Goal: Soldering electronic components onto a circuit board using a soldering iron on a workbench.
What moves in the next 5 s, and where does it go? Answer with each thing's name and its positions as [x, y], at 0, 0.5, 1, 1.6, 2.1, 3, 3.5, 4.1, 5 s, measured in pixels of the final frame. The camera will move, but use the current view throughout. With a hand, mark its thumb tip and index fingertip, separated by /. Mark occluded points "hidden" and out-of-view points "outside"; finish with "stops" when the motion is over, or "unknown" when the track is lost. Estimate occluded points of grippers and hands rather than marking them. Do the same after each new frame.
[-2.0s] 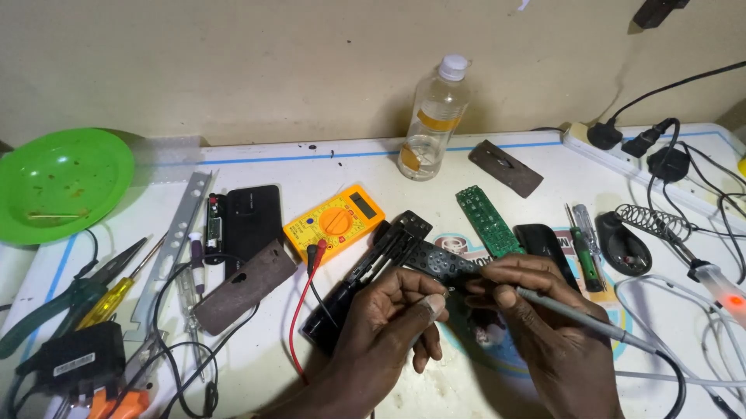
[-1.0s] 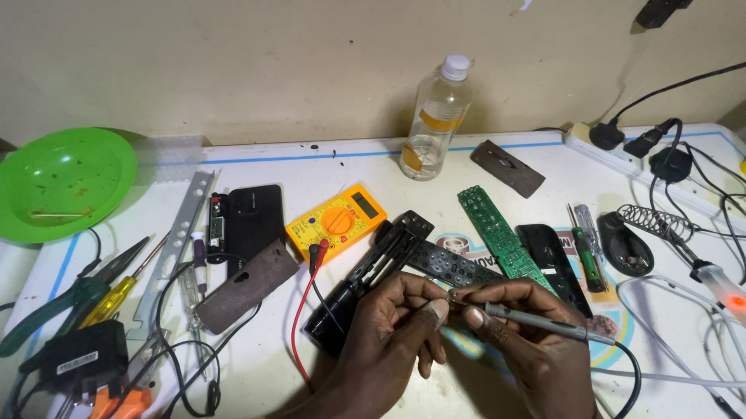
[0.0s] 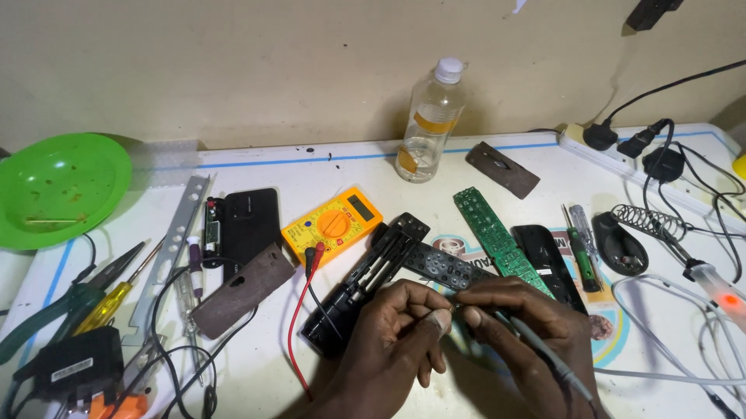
grey multimeter probe with black lead: [539, 346] [534, 344] [539, 335] [538, 336] [541, 340] [553, 310] [541, 320] [541, 322] [550, 341]
left hand: [447, 316]/[447, 314] [444, 310]/[447, 305] [453, 317]/[453, 302] [458, 321]/[457, 310] [457, 323]/[458, 312] [441, 303]/[445, 296] [440, 302]/[445, 301] [443, 305]/[444, 303] [445, 312]/[447, 307]
right hand: [466, 316]/[458, 302] [466, 314]/[472, 306] [468, 310]/[468, 290] [464, 315]/[465, 298] [466, 319]/[474, 305] [496, 300]/[488, 276] [487, 318]/[484, 303] [482, 315]/[484, 302] [470, 313]/[472, 300]

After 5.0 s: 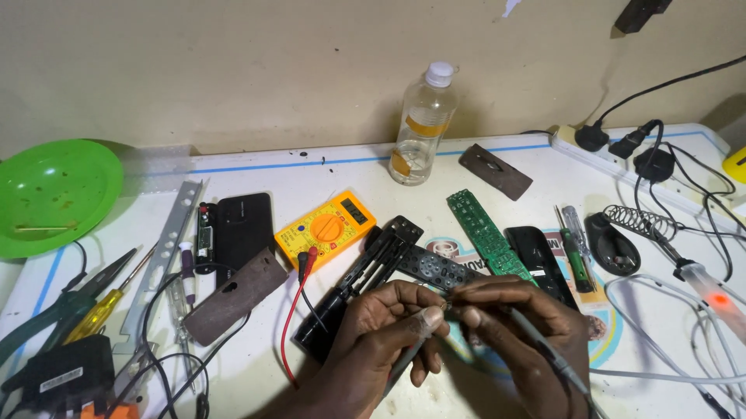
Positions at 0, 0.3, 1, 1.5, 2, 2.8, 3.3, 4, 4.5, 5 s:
grey multimeter probe with black lead: [542, 342] [533, 346] [527, 328] [484, 283] [488, 288] [506, 329] [501, 343] [494, 357] [534, 321] [542, 282]
tiny LED component with wire legs: [449, 303] [453, 313] hidden hidden [453, 254] [440, 290] [438, 297] stops
left hand: [438, 315]/[440, 310] [446, 323]/[449, 316] [421, 298]/[424, 296] [427, 312]/[433, 307] [431, 307]/[432, 301] [434, 308]/[433, 291] [435, 308]/[434, 301] stops
right hand: [463, 316]/[464, 303] [457, 325]/[463, 318] [481, 283]/[478, 282] [457, 252]/[451, 251] [458, 257]/[457, 252] [456, 292]/[455, 295] [450, 299]/[444, 299] [454, 308]/[444, 303] [487, 277]/[477, 267] [488, 282]/[478, 267]

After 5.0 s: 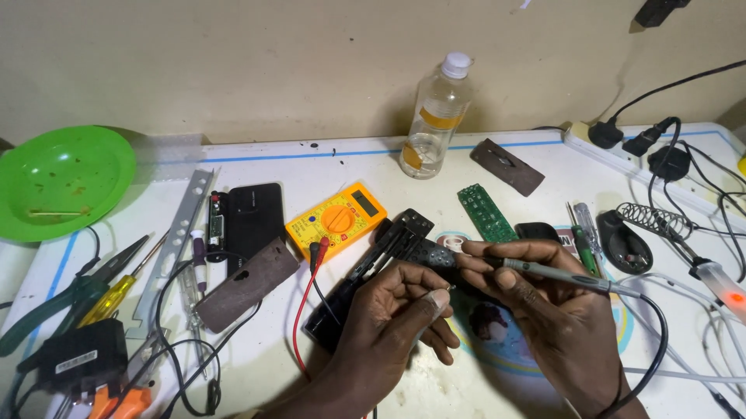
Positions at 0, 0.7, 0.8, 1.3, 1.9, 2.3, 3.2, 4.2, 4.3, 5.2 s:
grey multimeter probe with black lead: [556, 275] [537, 288] [536, 288] [529, 291] [530, 285] [532, 284] [539, 316] [541, 322] stops
tiny LED component with wire legs: [451, 287] [448, 288] [449, 289] [448, 287] [449, 287] [451, 286] [458, 292] [465, 310] stops
left hand: [446, 295]/[446, 291] [442, 300]/[443, 296] [442, 300]/[444, 296] [442, 301]/[444, 297] [443, 300]/[441, 298] [444, 299]/[442, 298] [454, 304]/[459, 300] [457, 316]/[459, 312] [459, 315]/[460, 314] [463, 321]/[462, 317]
right hand: [501, 274]/[491, 259] [487, 293]/[475, 282] [486, 295]/[474, 283] [479, 298]/[469, 284] [482, 297]/[471, 281] [484, 295]/[475, 278] [470, 294]/[467, 287] [469, 304]/[469, 302] [469, 303]/[467, 302] [469, 305]/[464, 305]

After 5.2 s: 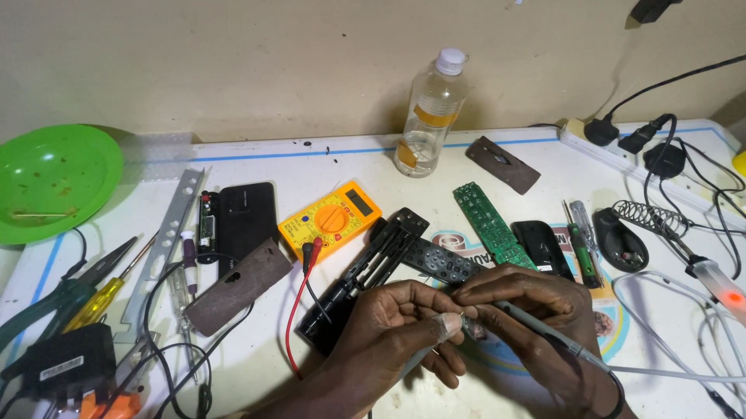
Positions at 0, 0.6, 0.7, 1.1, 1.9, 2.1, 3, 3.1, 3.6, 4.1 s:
grey multimeter probe with black lead: [541, 327] [543, 326] [543, 327] [544, 327] [541, 314] [552, 286] [528, 302] stops
tiny LED component with wire legs: [464, 314] [464, 316] [464, 316] [465, 316] [456, 299] [448, 298] [441, 286] stops
left hand: [461, 323]/[459, 318] [460, 324]/[458, 319] [460, 323]/[458, 319] [462, 324]/[459, 320] [453, 315]/[452, 310] [449, 312]/[447, 303] [441, 303]/[439, 299] stops
right hand: [467, 307]/[462, 307] [472, 304]/[467, 311] [472, 305]/[469, 312] [470, 308]/[467, 311] [476, 296]/[471, 285] [490, 283]/[478, 264] [471, 308]/[469, 290] [471, 309]/[470, 291] stops

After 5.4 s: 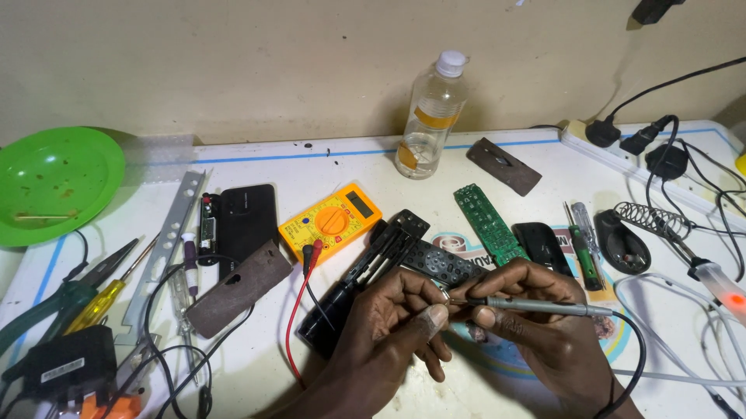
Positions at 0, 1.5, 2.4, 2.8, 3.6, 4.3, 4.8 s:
grey multimeter probe with black lead: [536, 306] [541, 340] [533, 346] [536, 318] [532, 303] stops
left hand: [445, 313]/[442, 306] [451, 316]/[457, 310] [446, 312]/[449, 309] [444, 306]/[446, 305] [442, 304]/[439, 303] stops
right hand: [477, 315]/[479, 299] [471, 306]/[465, 300] [467, 309]/[454, 302] [482, 288]/[473, 271] [470, 311]/[470, 295] stops

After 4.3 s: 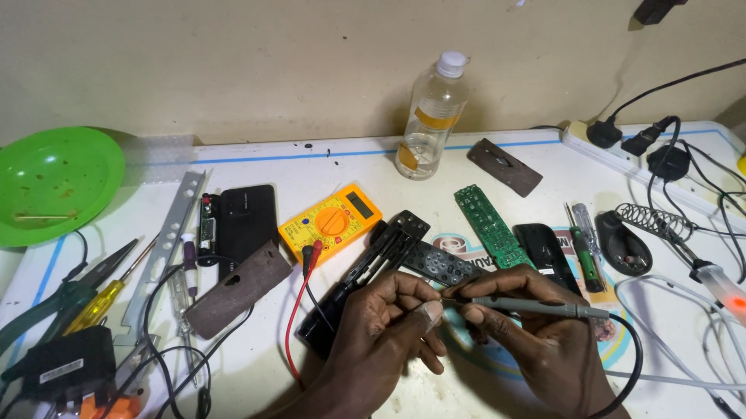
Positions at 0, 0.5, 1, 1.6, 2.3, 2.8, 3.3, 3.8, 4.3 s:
grey multimeter probe with black lead: [532, 306] [531, 304] [533, 307] [533, 308] [531, 307] [532, 313] [529, 331] [535, 331] [538, 285]
right hand: [472, 310]/[469, 297] [472, 309]/[468, 295] [471, 308]/[471, 294] [471, 310]/[469, 295] [468, 304]/[468, 293] [464, 304]/[464, 299] [461, 313]/[467, 301] [460, 311]/[468, 298] [485, 290]/[477, 280]

